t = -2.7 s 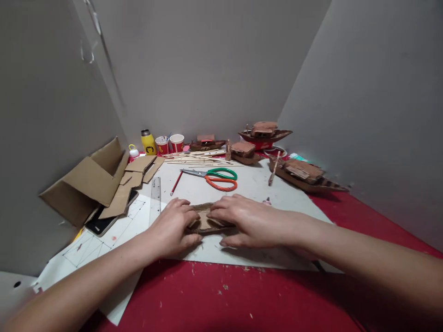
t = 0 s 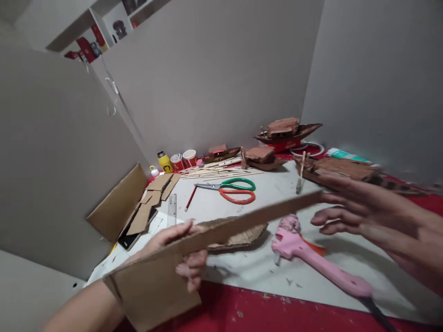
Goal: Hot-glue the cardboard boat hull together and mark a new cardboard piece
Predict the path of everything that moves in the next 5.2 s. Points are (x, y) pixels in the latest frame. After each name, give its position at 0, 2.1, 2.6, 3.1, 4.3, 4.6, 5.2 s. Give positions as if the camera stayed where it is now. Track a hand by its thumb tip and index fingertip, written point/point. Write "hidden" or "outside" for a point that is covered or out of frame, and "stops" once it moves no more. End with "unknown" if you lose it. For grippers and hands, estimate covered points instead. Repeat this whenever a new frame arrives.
large L-shaped cardboard sheet: (166, 272) hidden hidden (174, 206) (152, 203) (145, 202) (145, 200)
creased rectangular cardboard strip: (142, 215) (137, 196) (125, 201) (104, 196) (79, 194) (86, 196) (168, 218)
left hand: (189, 220)/(208, 243) (113, 217)/(120, 199) (86, 218)/(95, 208) (84, 223)/(85, 206) (54, 234)/(58, 214) (52, 244)/(57, 223) (160, 285)/(167, 279)

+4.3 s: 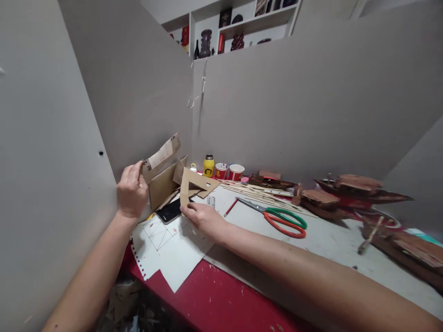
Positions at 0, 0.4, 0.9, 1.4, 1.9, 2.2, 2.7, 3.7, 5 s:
large L-shaped cardboard sheet: (194, 191) (188, 187) (194, 181) stops
creased rectangular cardboard strip: (162, 154) (178, 158) (254, 206) (284, 246) (267, 264) (277, 252) (277, 252) (277, 252) (220, 207)
left hand: (139, 176)/(145, 162) (146, 182)/(155, 168) (228, 257)/(247, 254) (255, 226)/(249, 226) (254, 224)/(254, 228) (284, 256)/(290, 267) (280, 246)/(282, 242) (289, 263)/(295, 263) (225, 233)/(203, 200)

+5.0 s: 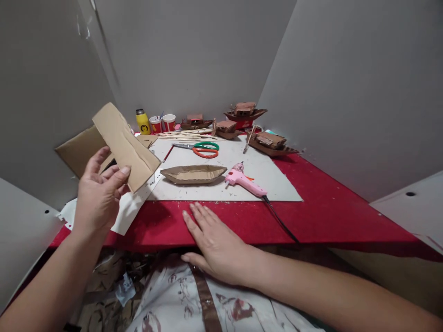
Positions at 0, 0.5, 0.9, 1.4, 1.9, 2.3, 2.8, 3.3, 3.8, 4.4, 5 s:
cardboard boat hull: (194, 174) (194, 174) (194, 174) (194, 174) (194, 174) (194, 174) (194, 174) (194, 174) (194, 174) (190, 168) (212, 159)
creased rectangular cardboard strip: (126, 148) (118, 139) (162, 144) (180, 149) (179, 146) (149, 133) (151, 139) (158, 142) (155, 141) (121, 131) (175, 161)
pink hot glue gun: (244, 182) (244, 182) (244, 182) (244, 182) (244, 182) (244, 182) (242, 178) (267, 180) (275, 179) stops
left hand: (134, 168)/(112, 148) (129, 167)/(101, 140) (165, 177)/(157, 160) (194, 178)/(201, 181) (198, 181)/(202, 174) (170, 156)/(174, 156) (171, 161)/(170, 160) (175, 168)/(177, 165) (173, 165)/(175, 164) (138, 141)/(141, 142) (182, 171)/(189, 183)
right hand: (182, 259)/(182, 215) (170, 275)/(158, 243) (203, 222)/(189, 208) (196, 196)/(196, 207) (196, 185)/(201, 199) (232, 155)/(234, 168) (241, 180)/(246, 178) (269, 180)/(267, 178) (244, 170)/(242, 168) (208, 172)/(209, 176) (190, 166)/(189, 170)

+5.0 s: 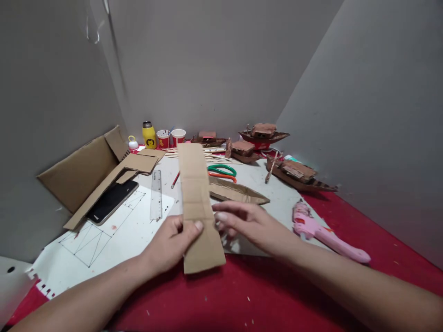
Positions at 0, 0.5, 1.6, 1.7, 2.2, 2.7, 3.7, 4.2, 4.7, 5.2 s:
creased rectangular cardboard strip: (198, 207) (212, 245) (226, 257) (226, 257) (214, 242) (209, 241) stops
clear plastic ruler: (156, 195) (157, 193) (228, 229) (230, 231) (211, 222) (206, 226) (204, 220) (200, 224) stops
left hand: (207, 223)/(213, 236) (167, 192)/(153, 192) (225, 209)/(210, 211) (227, 213)/(212, 219) (194, 207)/(193, 196) (204, 227)/(198, 203) (203, 226)/(198, 203) (199, 229)/(195, 204) stops
right hand: (217, 214)/(211, 212) (208, 237)/(212, 237) (223, 220)/(216, 226) (223, 223)/(220, 227) (207, 219)/(201, 202) (204, 221)/(197, 209) (236, 259)/(224, 252) (233, 261)/(219, 243) (233, 264)/(219, 245) (233, 265)/(217, 245)

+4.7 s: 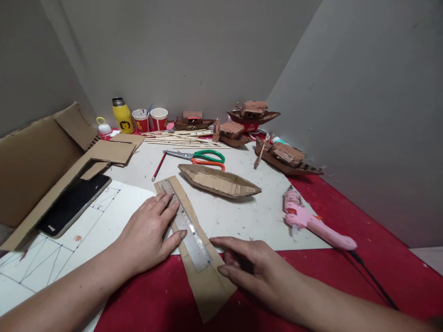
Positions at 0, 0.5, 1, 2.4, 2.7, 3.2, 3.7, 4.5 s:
scissors with green and orange handles: (199, 157) (199, 157) (199, 157) (199, 157) (196, 157) (202, 152) (263, 189) (311, 279)
left hand: (183, 231)/(178, 201) (182, 231)/(180, 201) (183, 231)/(181, 201) (181, 231)/(180, 202) (182, 233)/(180, 202) (183, 233)/(180, 202) (183, 233)/(179, 195) (177, 199)/(165, 180)
right hand: (221, 267)/(205, 244) (221, 269)/(203, 246) (222, 270)/(205, 244) (236, 158)/(231, 153) (213, 164)/(205, 159) (211, 158)/(216, 152) (246, 213)/(258, 201) (285, 310)/(296, 296)

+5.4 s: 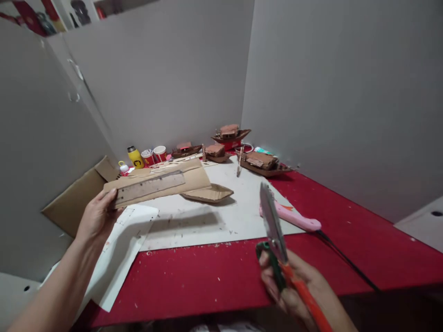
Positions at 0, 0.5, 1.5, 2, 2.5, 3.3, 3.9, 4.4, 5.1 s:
creased rectangular cardboard strip: (158, 184) (118, 208) (120, 226) (125, 223) (126, 225) (124, 236) (138, 239) (146, 237) (155, 234)
clear plastic ruler: (149, 187) (115, 216) (114, 233) (121, 231) (121, 233) (120, 242) (131, 245) hidden hidden
scissors with green and orange handles: (284, 263) (257, 259) (202, 250) (204, 253) (206, 253) (204, 259) (206, 261) (222, 246) (226, 235)
left hand: (122, 191)/(118, 189) (72, 239)/(62, 238) (70, 261)/(62, 256) (77, 258)/(70, 254) (77, 260)/(71, 254) (74, 268)/(67, 264) (95, 268)/(91, 265) unknown

